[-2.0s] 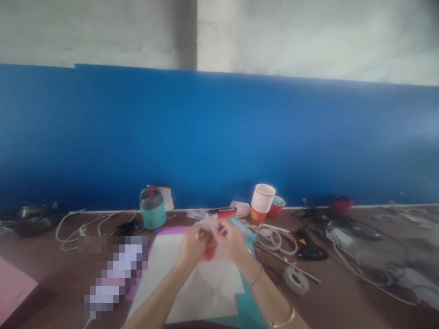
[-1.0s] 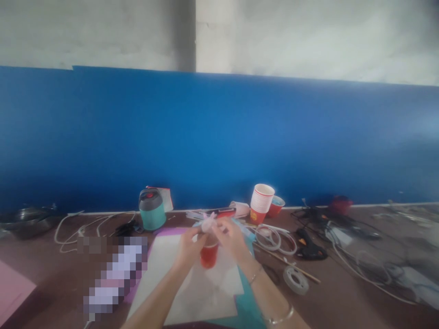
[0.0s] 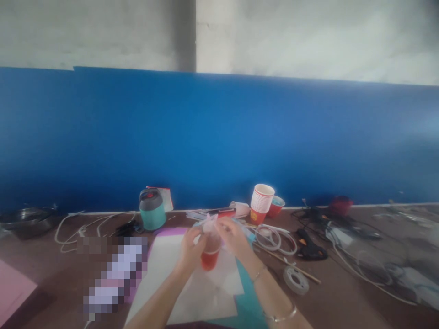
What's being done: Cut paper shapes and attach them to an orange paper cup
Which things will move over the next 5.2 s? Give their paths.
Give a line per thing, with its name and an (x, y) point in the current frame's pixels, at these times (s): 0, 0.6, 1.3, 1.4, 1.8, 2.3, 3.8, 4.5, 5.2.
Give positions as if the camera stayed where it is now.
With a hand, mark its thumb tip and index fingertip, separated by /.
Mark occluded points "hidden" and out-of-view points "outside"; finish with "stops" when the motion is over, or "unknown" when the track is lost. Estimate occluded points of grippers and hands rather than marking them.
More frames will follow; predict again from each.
right hand: (216, 224)/(212, 228) (215, 229)/(213, 233) (215, 230)/(216, 236) (216, 231)/(217, 236) (216, 230)/(214, 233) (216, 229)/(213, 230) (216, 232)/(215, 231) stops

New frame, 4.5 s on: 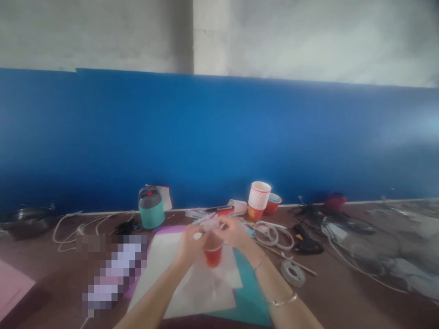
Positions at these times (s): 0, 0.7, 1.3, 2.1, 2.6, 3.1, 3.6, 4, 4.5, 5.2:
orange paper cup with paper handle: (213, 254) (213, 256) (213, 255) (203, 247) (205, 250) (204, 247) (204, 247) (208, 250) stops
pale pink paper flower: (211, 224) (211, 224) (210, 223) (202, 216) (203, 217) (203, 217) (204, 220) (208, 215) (210, 216) (207, 219)
left hand: (207, 232)/(209, 232) (207, 231)/(209, 234) (207, 230)/(210, 230) (200, 223)/(202, 224) (202, 224)/(203, 225) (201, 224)/(203, 223) (202, 226)/(204, 225) stops
right hand: (214, 229)/(212, 229) (215, 230)/(212, 229) (216, 228)/(219, 230) (199, 240)/(201, 223) (199, 245)/(200, 229) unknown

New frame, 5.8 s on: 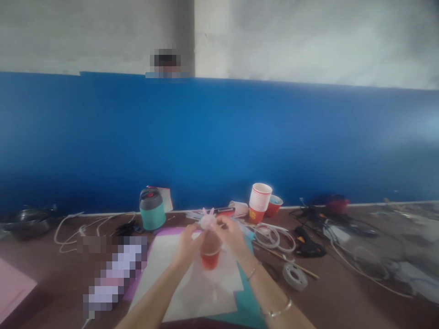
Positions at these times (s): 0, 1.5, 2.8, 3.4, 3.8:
pale pink paper flower: (207, 220) (221, 231) (226, 249) stops
thin white tape roll: (268, 237) (268, 237) (268, 237) (268, 237) (270, 228)
right hand: (213, 223)/(212, 227) (230, 236)/(228, 239) (274, 217)/(271, 224) (282, 234)/(275, 235) (275, 235)/(273, 237)

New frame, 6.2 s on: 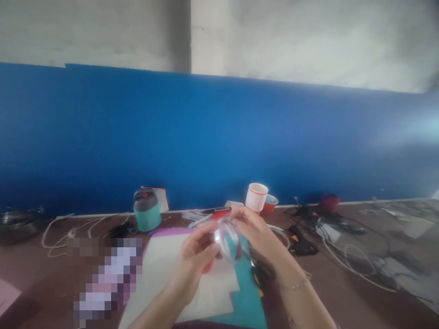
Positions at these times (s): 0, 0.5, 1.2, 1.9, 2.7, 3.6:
thin white tape roll: (228, 240) (223, 233) (223, 232) (224, 227) stops
left hand: (220, 243)/(219, 226) (213, 234)/(213, 222) (209, 231)/(210, 230) (211, 236)/(210, 228) (212, 238)/(213, 240) (207, 232)/(209, 226)
right hand: (234, 222)/(231, 226) (225, 247)/(213, 246) (227, 245)/(220, 253) (224, 243)/(212, 240) (223, 241)/(214, 244) (225, 241)/(217, 246)

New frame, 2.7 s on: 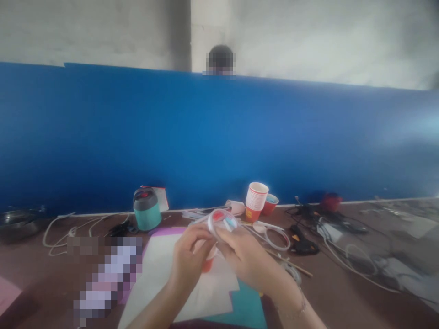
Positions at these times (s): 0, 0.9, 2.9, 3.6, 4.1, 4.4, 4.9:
thin white tape roll: (222, 226) (222, 227) (264, 235) (270, 238) stops
left hand: (211, 238)/(212, 240) (206, 232)/(208, 226) (197, 221)/(199, 226) (194, 231)/(197, 216) (201, 232)/(204, 233) (202, 232)/(204, 235) (202, 235)/(205, 238)
right hand: (223, 241)/(213, 244) (224, 240)/(216, 246) (257, 226)/(257, 231) (213, 225)/(211, 230) (208, 229)/(207, 233) (207, 229)/(208, 232) (209, 231)/(208, 237)

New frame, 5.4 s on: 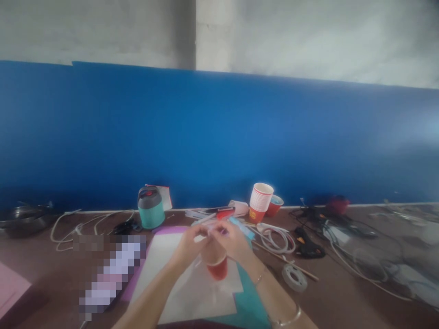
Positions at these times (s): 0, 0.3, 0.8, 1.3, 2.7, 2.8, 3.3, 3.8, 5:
orange paper cup with paper handle: (217, 265) (206, 258) hidden hidden hidden hidden (205, 264) (206, 260) (206, 257)
left hand: (211, 235)/(211, 234) (208, 230)/(206, 232) (207, 236)/(211, 237) (207, 236)/(210, 240) (208, 236)/(212, 242) (208, 237)/(211, 244) (207, 234)/(211, 238) (207, 235)/(211, 238) (207, 231)/(207, 232)
right hand: (213, 230)/(212, 232) (215, 229)/(211, 229) (212, 232)/(207, 236) (211, 231)/(207, 239) (213, 233)/(208, 240) (213, 234)/(208, 240) (215, 233)/(209, 239) (214, 232)/(210, 239) (256, 222)/(255, 230)

